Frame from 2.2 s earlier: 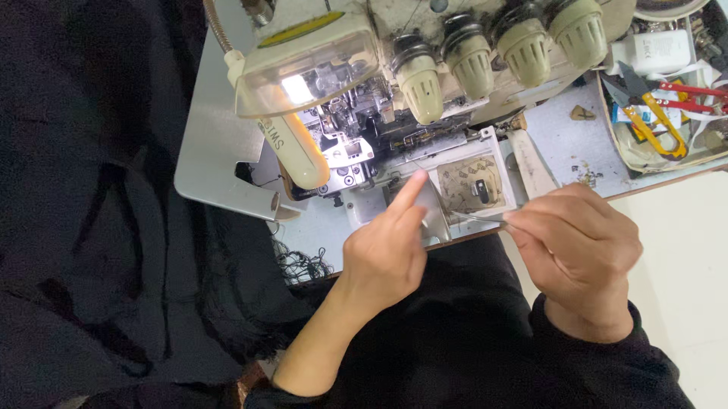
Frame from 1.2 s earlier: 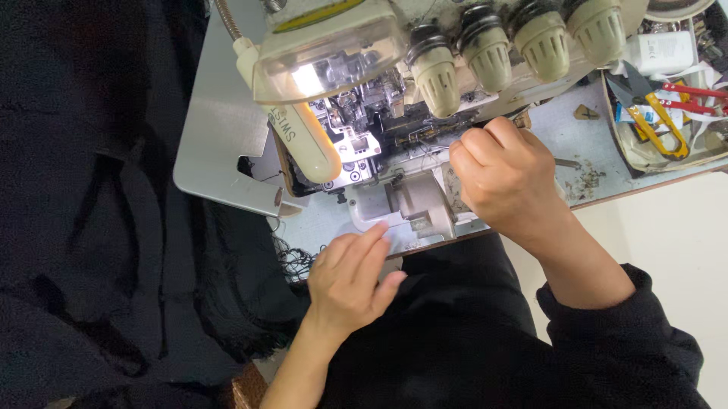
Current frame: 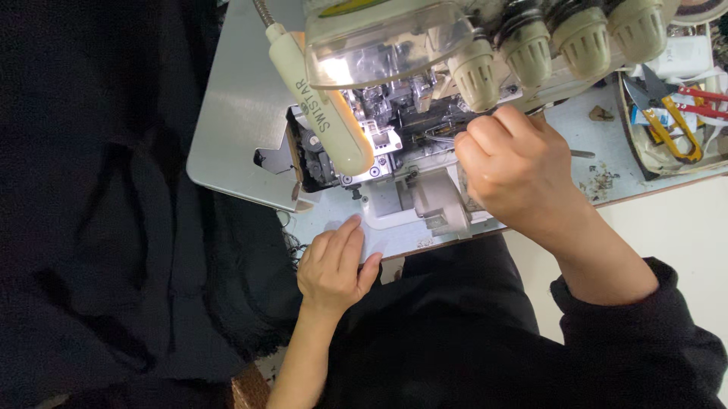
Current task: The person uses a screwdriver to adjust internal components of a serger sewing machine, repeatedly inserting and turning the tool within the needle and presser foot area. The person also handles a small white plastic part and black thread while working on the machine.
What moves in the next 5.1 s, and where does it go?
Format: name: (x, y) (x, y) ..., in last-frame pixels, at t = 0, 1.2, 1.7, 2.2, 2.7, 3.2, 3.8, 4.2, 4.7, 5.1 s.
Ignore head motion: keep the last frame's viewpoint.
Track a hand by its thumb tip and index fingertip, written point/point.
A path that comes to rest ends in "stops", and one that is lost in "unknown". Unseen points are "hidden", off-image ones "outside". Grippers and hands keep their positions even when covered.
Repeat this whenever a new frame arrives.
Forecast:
metal tweezers: (495, 144) (482, 185) (466, 191) (470, 187) (508, 157) (497, 154) (493, 153) (487, 151) (448, 143) (440, 139)
black thread strand: hidden (438, 166) (421, 171) (428, 167) hidden hidden hidden hidden hidden hidden
left hand: (379, 246)/(358, 227) (426, 175)/(414, 157) (403, 172)/(373, 163) (394, 201)/(369, 187) (367, 227)/(346, 216) stops
right hand: (469, 151)/(476, 161) (493, 185)/(496, 176) (474, 190)/(479, 185) (480, 180)/(480, 179) (472, 155)/(471, 147) (466, 157)/(463, 149) (461, 154)/(462, 153) (458, 158)/(456, 151) (460, 154)/(455, 144) (457, 161)/(459, 155)

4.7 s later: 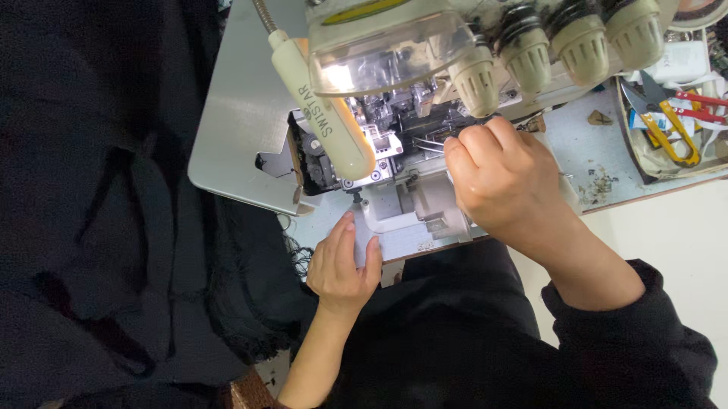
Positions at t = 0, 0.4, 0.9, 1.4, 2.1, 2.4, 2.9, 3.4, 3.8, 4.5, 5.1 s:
metal tweezers: (449, 149) (441, 145) (441, 147) (438, 151) (509, 202) (525, 220) (482, 219) (516, 254) (469, 230) (460, 197) (478, 200)
black thread strand: hidden hidden hidden hidden (441, 184) (464, 209) (470, 241) (482, 250) (433, 237) (428, 202) (428, 212)
left hand: (373, 232)/(347, 221) (371, 233)/(347, 222) (372, 234)/(347, 224) (373, 234)/(348, 223) (405, 217)/(396, 193) (431, 208)/(442, 198) (492, 288)/(507, 281) (475, 269)/(485, 251) (439, 255)/(440, 251) (419, 209)/(393, 175) (412, 223)/(371, 181)
right hand: (461, 159)/(456, 149) (458, 167)/(460, 161) (459, 169)/(463, 171) (454, 173)/(460, 178) (481, 185)/(486, 181) (500, 212)/(506, 200) (450, 198)/(435, 192) (488, 262)/(489, 259) (436, 230)/(424, 227) (434, 211)/(428, 211) (444, 209)/(439, 210)

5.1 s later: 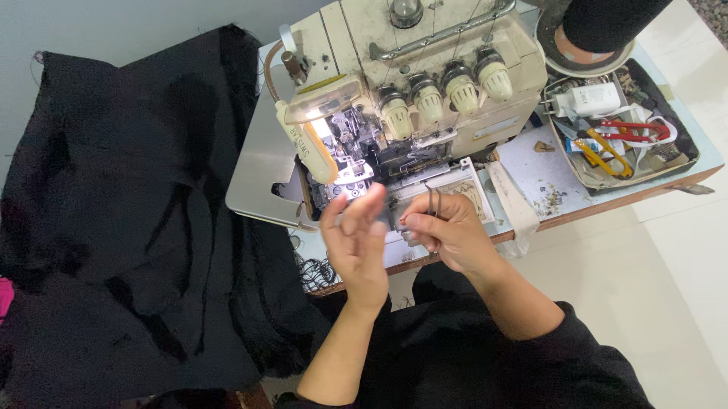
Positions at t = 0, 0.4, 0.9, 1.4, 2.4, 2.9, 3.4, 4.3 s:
metal tweezers: (435, 209) (459, 321) (461, 250) (476, 260) (436, 203) (447, 203) (439, 210) (422, 223)
black thread strand: (398, 220) (417, 239) (442, 264) (428, 247) (402, 211) (404, 193) (392, 193) (384, 204)
left hand: (379, 223)/(346, 194) (430, 263)/(433, 242) (443, 313)/(452, 300) (416, 256)/(420, 250) (394, 215)/(370, 183) (384, 205)/(351, 193) (370, 204)/(344, 191) (370, 207)/(342, 193)
right hand: (409, 217)/(407, 219) (438, 294)/(437, 290) (436, 237)/(428, 236) (442, 254)/(439, 247) (411, 212)/(410, 214) (429, 206)/(417, 189) (512, 161)/(508, 146) (435, 224)/(430, 214)

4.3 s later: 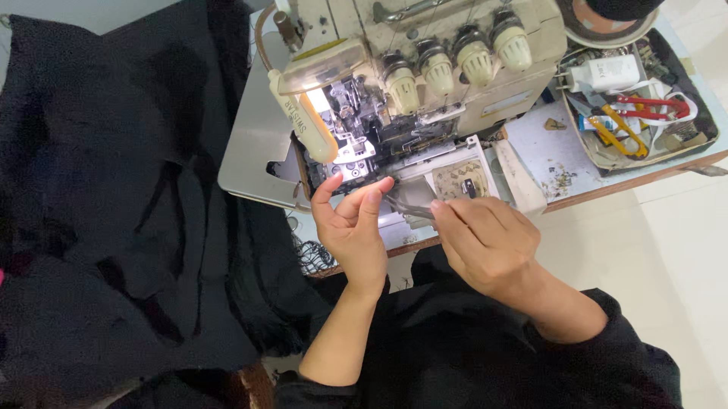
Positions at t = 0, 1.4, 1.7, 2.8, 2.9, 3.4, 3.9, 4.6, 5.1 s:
metal tweezers: (429, 211) (444, 210) (446, 216) (407, 217) (405, 217) (418, 193) (427, 175) (419, 173) (417, 166)
black thread strand: (388, 190) (395, 193) (397, 204) (375, 195) (375, 196) hidden hidden hidden hidden
left hand: (372, 192)/(343, 177) (369, 222)/(348, 196) (390, 201)/(364, 170) (363, 195)/(344, 178) (363, 195)/(345, 178) (340, 237)/(319, 220) (359, 243)/(329, 227) stops
right hand: (442, 213)/(438, 202) (437, 211)/(439, 205) (436, 217)/(439, 209) (416, 220)/(412, 206) (416, 219)/(410, 206) (443, 187)/(446, 183) (422, 182)/(423, 179) (416, 177)/(419, 175) (416, 175)/(421, 166)

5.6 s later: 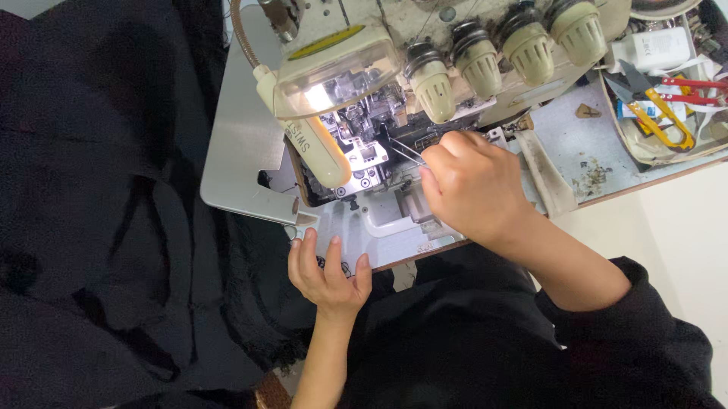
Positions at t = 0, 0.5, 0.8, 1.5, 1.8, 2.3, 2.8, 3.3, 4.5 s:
metal tweezers: (423, 162) (454, 173) (464, 187) (446, 160) (435, 159) (436, 162) (429, 192) (409, 208) (433, 159)
black thread strand: hidden (402, 148) (411, 165) (402, 162) (393, 166) (399, 169) (377, 163) (366, 176) hidden
left hand: (362, 253)/(333, 238) (363, 244)/(346, 229) (412, 192)/(395, 155) (390, 177)/(359, 147) (380, 180)/(346, 145) (388, 180)/(340, 146) (352, 173)/(319, 158) (349, 171)/(318, 156) (307, 252)/(271, 245)
right hand: (425, 171)/(433, 170) (454, 179)/(458, 177) (463, 193)/(469, 187) (421, 182)/(422, 138) (400, 170)/(412, 134) (401, 176)/(414, 144) (434, 204)/(432, 175) (422, 206)/(418, 194) (430, 166)/(436, 163)

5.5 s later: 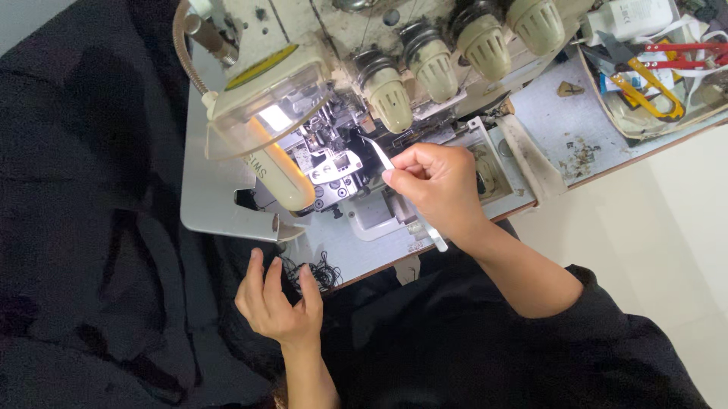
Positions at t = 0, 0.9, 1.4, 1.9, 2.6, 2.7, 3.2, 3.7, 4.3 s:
metal tweezers: (403, 189) (396, 184) (385, 172) (389, 172) (374, 153) (374, 151) (425, 180) (454, 226) (376, 133)
black thread strand: hidden hidden hidden hidden hidden hidden hidden (383, 195) (372, 170)
left hand: (301, 262)/(274, 260) (302, 263)/(278, 260) (302, 262)/(277, 260) (301, 262)/(277, 260) (300, 261)/(276, 259) (299, 261)/(275, 260) (298, 265)/(270, 262) (382, 214)/(379, 196) (391, 216)/(382, 200)
right hand: (387, 173)/(391, 174) (380, 170)/(386, 171) (376, 169)/(384, 165) (382, 178)/(393, 176) (376, 166)/(389, 172) (375, 163)/(387, 168) (423, 187)/(431, 187) (446, 226)/(448, 213) (397, 150)/(395, 141)

